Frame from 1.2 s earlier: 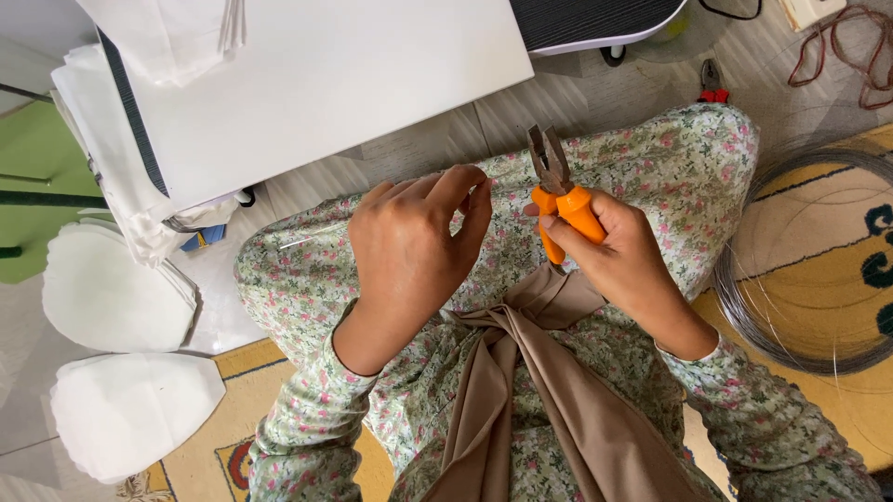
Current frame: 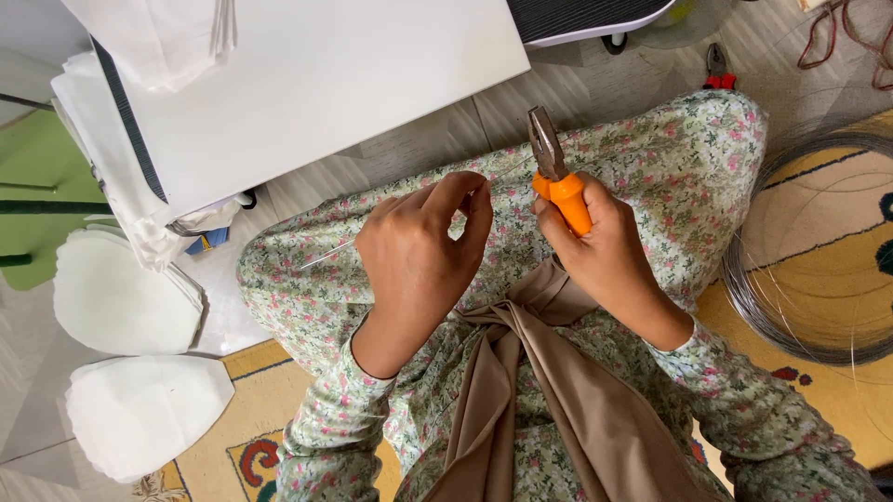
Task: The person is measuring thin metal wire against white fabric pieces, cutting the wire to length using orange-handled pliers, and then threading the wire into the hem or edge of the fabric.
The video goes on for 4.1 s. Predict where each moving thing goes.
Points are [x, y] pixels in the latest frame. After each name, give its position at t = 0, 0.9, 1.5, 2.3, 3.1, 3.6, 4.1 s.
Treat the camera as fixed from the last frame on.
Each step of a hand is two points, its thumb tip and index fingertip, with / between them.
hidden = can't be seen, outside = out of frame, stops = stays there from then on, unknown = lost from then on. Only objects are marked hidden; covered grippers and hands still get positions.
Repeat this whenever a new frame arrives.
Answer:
orange-handled pliers: [557, 179] [556, 183] [553, 180] [557, 168] outside outside outside
straight thin wire piece: [349, 244] [360, 257] [385, 255] [337, 190] [455, 146] [485, 141] [569, 105]
bent thin wire piece: hidden [511, 209] [519, 204] [474, 145] [451, 131] [485, 122] [572, 64]
left hand: [476, 184]/[476, 194] [481, 207]/[492, 207] [488, 200]/[497, 202] [455, 141]/[459, 138] [448, 140]/[449, 145] [480, 129]/[485, 130] [564, 100]/[566, 86]
right hand: [538, 210]/[554, 211] [513, 195]/[530, 201] [523, 194]/[530, 207] [529, 190]/[528, 195] outside [538, 89]/[535, 75] [592, 26]/[589, 17]

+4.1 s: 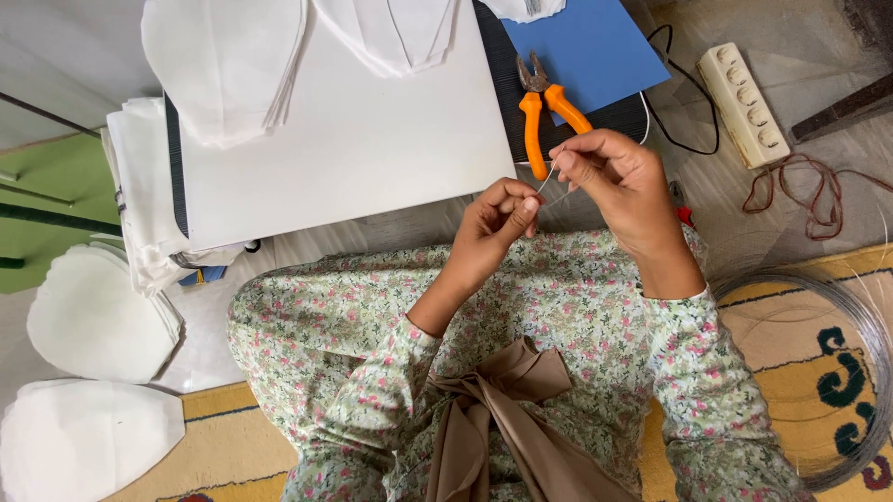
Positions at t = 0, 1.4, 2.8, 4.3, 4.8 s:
straight thin wire piece: [541, 208] outside [395, 13] stops
bent thin wire piece: [546, 180] [609, 155] [598, 144] [572, 145] [570, 144]
left hand: [538, 204]/[541, 194] outside [374, 8]/[384, 5] [410, 42]/[398, 17] [404, 40]/[397, 16]
right hand: [560, 157]/[559, 151] [660, 104]/[654, 104] [644, 92]/[642, 91] [610, 95]/[605, 97] [607, 98]/[602, 99]

